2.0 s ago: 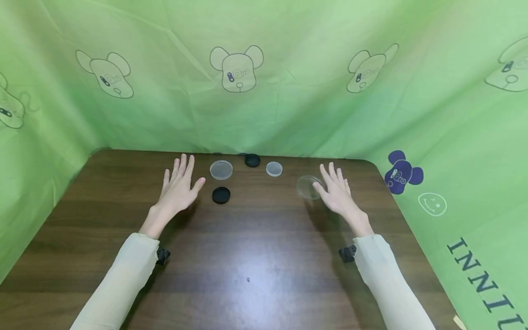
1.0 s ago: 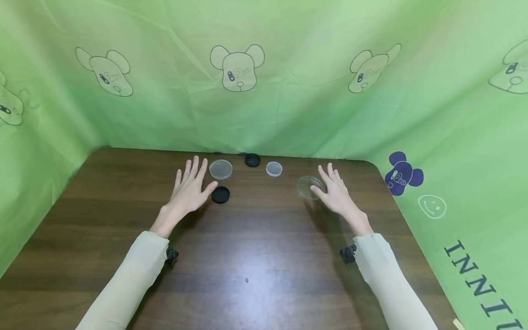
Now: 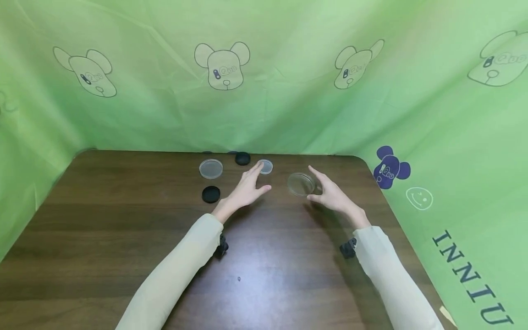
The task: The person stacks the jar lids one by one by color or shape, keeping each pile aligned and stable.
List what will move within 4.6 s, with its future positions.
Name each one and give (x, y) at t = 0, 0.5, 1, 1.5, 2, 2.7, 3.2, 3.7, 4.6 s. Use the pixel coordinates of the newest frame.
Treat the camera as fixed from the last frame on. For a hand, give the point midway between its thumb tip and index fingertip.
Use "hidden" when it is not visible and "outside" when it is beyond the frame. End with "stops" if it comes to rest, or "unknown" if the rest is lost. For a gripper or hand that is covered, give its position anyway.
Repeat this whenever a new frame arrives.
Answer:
large clear lid: (301, 184) (301, 184) (301, 184) (299, 184) (298, 184) (288, 187) (273, 193) (252, 205) (239, 214)
left hand: (280, 174) (300, 178) (305, 181) (306, 182) (306, 182) (296, 186) (280, 191) (259, 206) (246, 213)
right hand: (322, 182) (326, 183) (323, 184) (320, 184) (320, 184) (312, 187) (297, 191) (276, 203) (264, 212)

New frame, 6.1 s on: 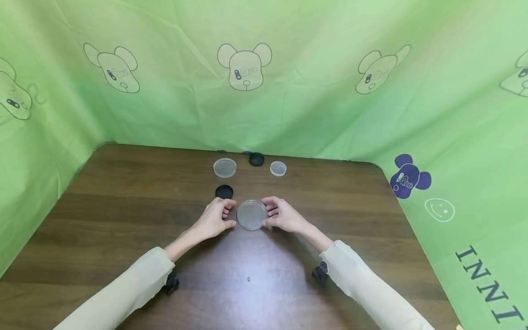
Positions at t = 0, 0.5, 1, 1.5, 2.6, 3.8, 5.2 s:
medium clear lid: (224, 168) (224, 168) (224, 168) (224, 168) (226, 167) (228, 172) (248, 188)
left hand: (249, 213) (228, 195) (220, 180) (223, 170) (234, 167) (238, 171) (257, 189)
right hand: (277, 212) (275, 202) (266, 184) (258, 175) (246, 167) (248, 171) (270, 189)

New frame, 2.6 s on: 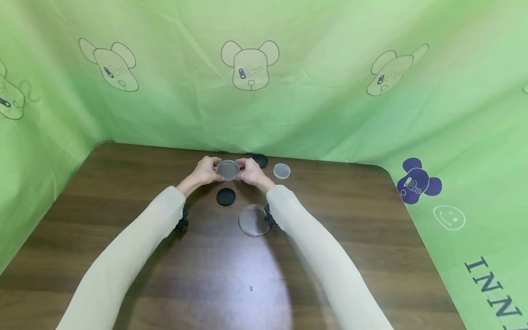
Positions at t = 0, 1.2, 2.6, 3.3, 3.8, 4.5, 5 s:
medium clear lid: (228, 170) (231, 174) (251, 193) (256, 210) (255, 217) stops
left hand: (236, 169) (240, 174) (260, 193) (264, 210) (263, 218) stops
right hand: (249, 169) (251, 173) (274, 193) (278, 210) (276, 217) stops

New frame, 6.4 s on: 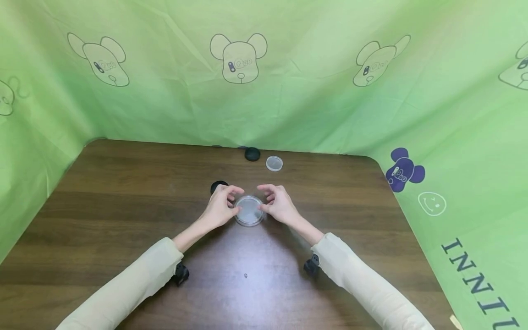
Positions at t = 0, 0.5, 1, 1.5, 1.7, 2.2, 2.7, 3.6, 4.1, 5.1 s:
small clear lid: (274, 163) (274, 163) (274, 163) (274, 163) (275, 163) (275, 163) (274, 165) (269, 166) (263, 172) (255, 189)
left hand: (257, 201) (271, 180) (278, 161) (279, 161) (280, 161) (284, 163) (286, 166) (281, 168) (276, 173) (266, 190)
right hand: (273, 198) (288, 178) (300, 164) (299, 162) (296, 162) (292, 163) (291, 166) (286, 167) (281, 174) (272, 190)

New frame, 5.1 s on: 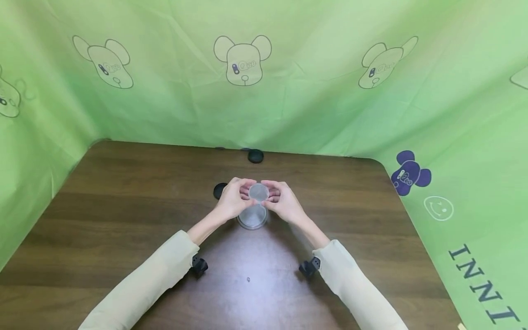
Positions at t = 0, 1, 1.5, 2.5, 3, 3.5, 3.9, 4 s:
small clear lid: (258, 192) (252, 207) (252, 210) stops
left hand: (270, 193) (262, 207) (261, 209) (261, 210) (261, 209) (258, 201) (243, 188) (240, 186)
right hand: (276, 193) (270, 207) (270, 209) (270, 210) (271, 208) (272, 204) (264, 194) (259, 191)

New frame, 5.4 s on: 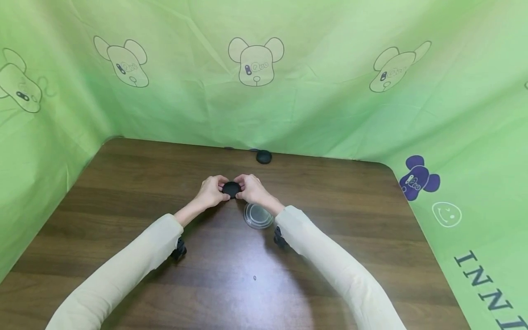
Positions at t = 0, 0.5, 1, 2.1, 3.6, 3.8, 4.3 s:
black lid: (231, 190) (232, 188) (245, 182) (262, 180) stops
left hand: (243, 189) (244, 186) (256, 180) (274, 179) (268, 177) (266, 171) (266, 159)
right hand: (249, 188) (251, 186) (262, 180) (281, 179) (282, 178) (283, 174) (287, 162)

